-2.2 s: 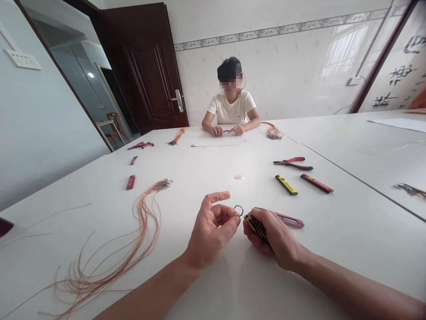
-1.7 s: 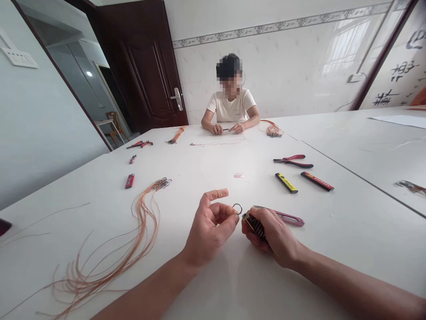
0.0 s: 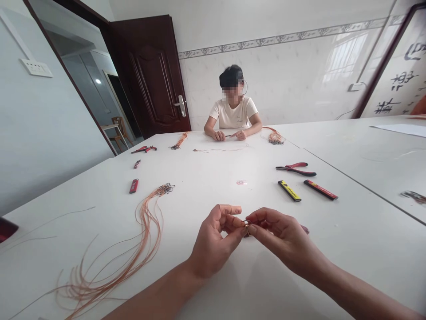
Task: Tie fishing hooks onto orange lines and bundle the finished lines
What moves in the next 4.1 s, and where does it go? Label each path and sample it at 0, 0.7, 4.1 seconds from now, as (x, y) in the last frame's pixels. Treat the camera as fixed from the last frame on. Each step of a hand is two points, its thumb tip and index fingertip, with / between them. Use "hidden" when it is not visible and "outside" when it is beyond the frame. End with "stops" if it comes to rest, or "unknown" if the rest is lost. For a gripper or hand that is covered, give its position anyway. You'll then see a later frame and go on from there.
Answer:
left hand: (246, 228)/(240, 212) (244, 229)/(243, 217) (165, 187)/(164, 184)
right hand: (250, 225)/(247, 226) (256, 220)/(254, 227) (287, 229)/(278, 227)

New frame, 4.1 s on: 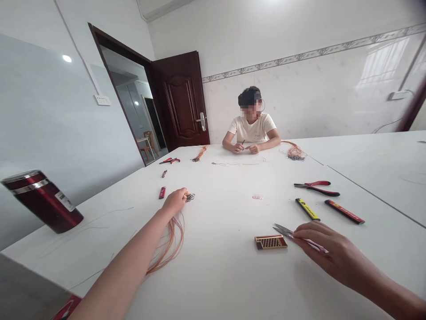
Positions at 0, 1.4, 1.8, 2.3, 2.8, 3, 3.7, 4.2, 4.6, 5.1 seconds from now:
fishing hook with orange line: hidden hidden hidden (187, 194) (196, 164) (253, 185) (292, 223) (290, 232) (290, 233) (270, 216)
left hand: (189, 194)/(188, 192) (187, 192)/(186, 190) (190, 193)/(188, 191) (187, 192)/(186, 190) (198, 170)/(194, 161) (249, 191)/(242, 179) (289, 230)/(283, 219) (291, 234)/(285, 223) (292, 238)/(285, 219) (270, 223)/(263, 209)
right hand: (301, 244)/(292, 241) (306, 246)/(298, 245) (305, 246)/(298, 247) (305, 247)/(299, 248) (305, 241)/(298, 242) (301, 232)/(293, 229) (300, 229)/(294, 215) (297, 235)/(292, 216) (297, 241)/(293, 218) (275, 223)/(274, 210)

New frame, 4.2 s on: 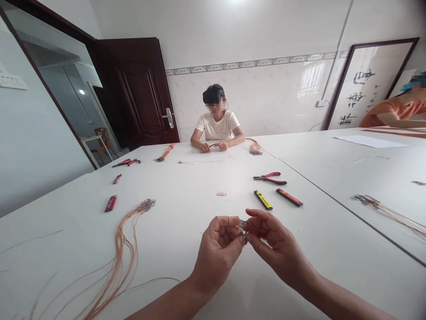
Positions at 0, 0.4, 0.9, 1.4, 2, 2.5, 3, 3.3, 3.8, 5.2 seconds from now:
dark red and gold lighter: (231, 243) (231, 243) (231, 243) (231, 243) (231, 243) (227, 242) (252, 217) (250, 221) (249, 226) (245, 228)
fishing hook with orange line: (244, 233) (244, 234) (227, 219) (225, 217) (227, 217) (216, 209) (225, 219) (231, 223) stops
left hand: (244, 236)/(240, 224) (246, 239)/(240, 220) (226, 226)/(220, 212) (224, 223)/(218, 211) (226, 222)/(221, 210) (214, 213)/(208, 201) (224, 222)/(219, 209) (231, 229)/(226, 213) stops
right hand: (251, 235)/(246, 215) (252, 240)/(247, 218) (232, 226)/(231, 211) (228, 223)/(227, 210) (230, 224)/(228, 210) (240, 249)/(219, 240) (235, 221)/(235, 228) (234, 221)/(241, 233) (234, 228)/(237, 236) (234, 230)/(235, 237)

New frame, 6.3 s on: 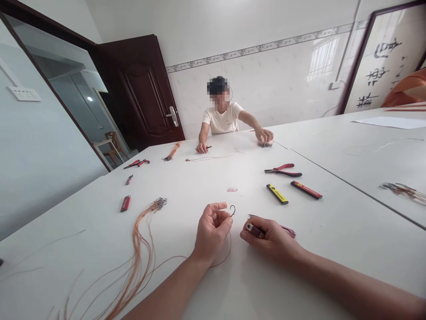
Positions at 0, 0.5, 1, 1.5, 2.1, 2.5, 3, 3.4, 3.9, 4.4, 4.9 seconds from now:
dark red and gold lighter: (255, 231) (255, 225) (251, 230) (250, 229) (249, 226) (247, 227) (248, 227) (249, 224) (259, 224) (258, 228) (258, 228)
fishing hook with orange line: (232, 211) (233, 210) (230, 209) (232, 210) (231, 211) (232, 210) (231, 210) (230, 209) (242, 211) (243, 215) (244, 215)
left hand: (231, 218)/(226, 207) (230, 216)/(226, 206) (228, 214)/(225, 207) (231, 217)/(228, 210) (231, 218)/(228, 212) (231, 216)/(230, 211) (231, 216)/(230, 211) (230, 215)/(228, 210) (239, 220)/(231, 210) (242, 222)/(234, 212) (243, 224)/(235, 212)
right hand: (245, 232)/(255, 240) (242, 228)/(245, 230) (240, 234)/(244, 239) (238, 234)/(240, 238) (240, 228)/(243, 234) (241, 229)/(245, 236) (242, 229)/(243, 235) (243, 226)/(240, 230) (254, 207)/(253, 235) (255, 217)/(262, 240) (255, 219)/(259, 241)

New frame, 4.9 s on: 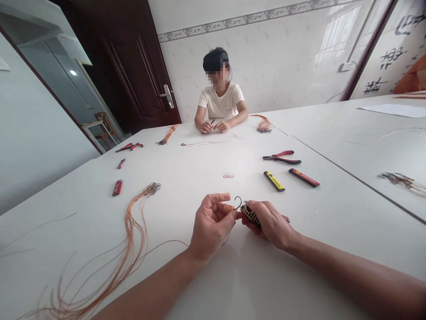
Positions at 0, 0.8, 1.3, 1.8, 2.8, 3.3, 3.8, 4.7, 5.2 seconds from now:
dark red and gold lighter: (252, 215) (252, 214) (258, 206) (262, 201) (257, 206) (250, 212) (258, 206) (259, 205) (256, 209)
fishing hook with orange line: (238, 203) (235, 199) (235, 203) (235, 204) (239, 207) (242, 216) (239, 207) stops
left hand: (237, 211)/(229, 199) (233, 208)/(226, 198) (236, 212)/(228, 201) (235, 213)/(228, 200) (238, 217)/(232, 202) (240, 220)/(237, 206) (237, 215)/(230, 201) (238, 216)/(232, 202) (236, 213)/(229, 200)
right hand: (249, 206)/(252, 227) (246, 201)/(246, 221) (242, 206)/(244, 218) (245, 205)/(246, 210) (245, 214)/(244, 199) (252, 222)/(246, 204) (251, 212)/(245, 204) (249, 212)/(247, 199) (245, 209)/(247, 208)

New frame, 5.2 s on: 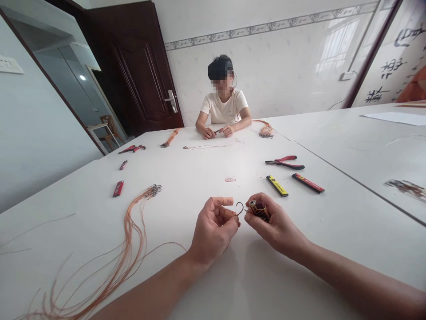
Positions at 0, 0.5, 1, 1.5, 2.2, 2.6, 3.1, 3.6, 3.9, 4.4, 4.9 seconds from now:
dark red and gold lighter: (260, 212) (254, 220) (254, 221) (254, 222) (254, 221) (247, 220) (244, 228) stops
fishing hook with orange line: (240, 209) (236, 205) (238, 206) (239, 206) (239, 206) (235, 202) (241, 208) stops
right hand: (248, 213)/(249, 211) (250, 203)/(254, 230) (250, 208)/(254, 231) (251, 210)/(254, 233) (251, 208)/(252, 231) (240, 220)/(250, 228) (243, 216)/(240, 219) (249, 212)/(246, 200) (247, 214)/(244, 205) (247, 213)/(245, 205) (247, 210)/(245, 205)

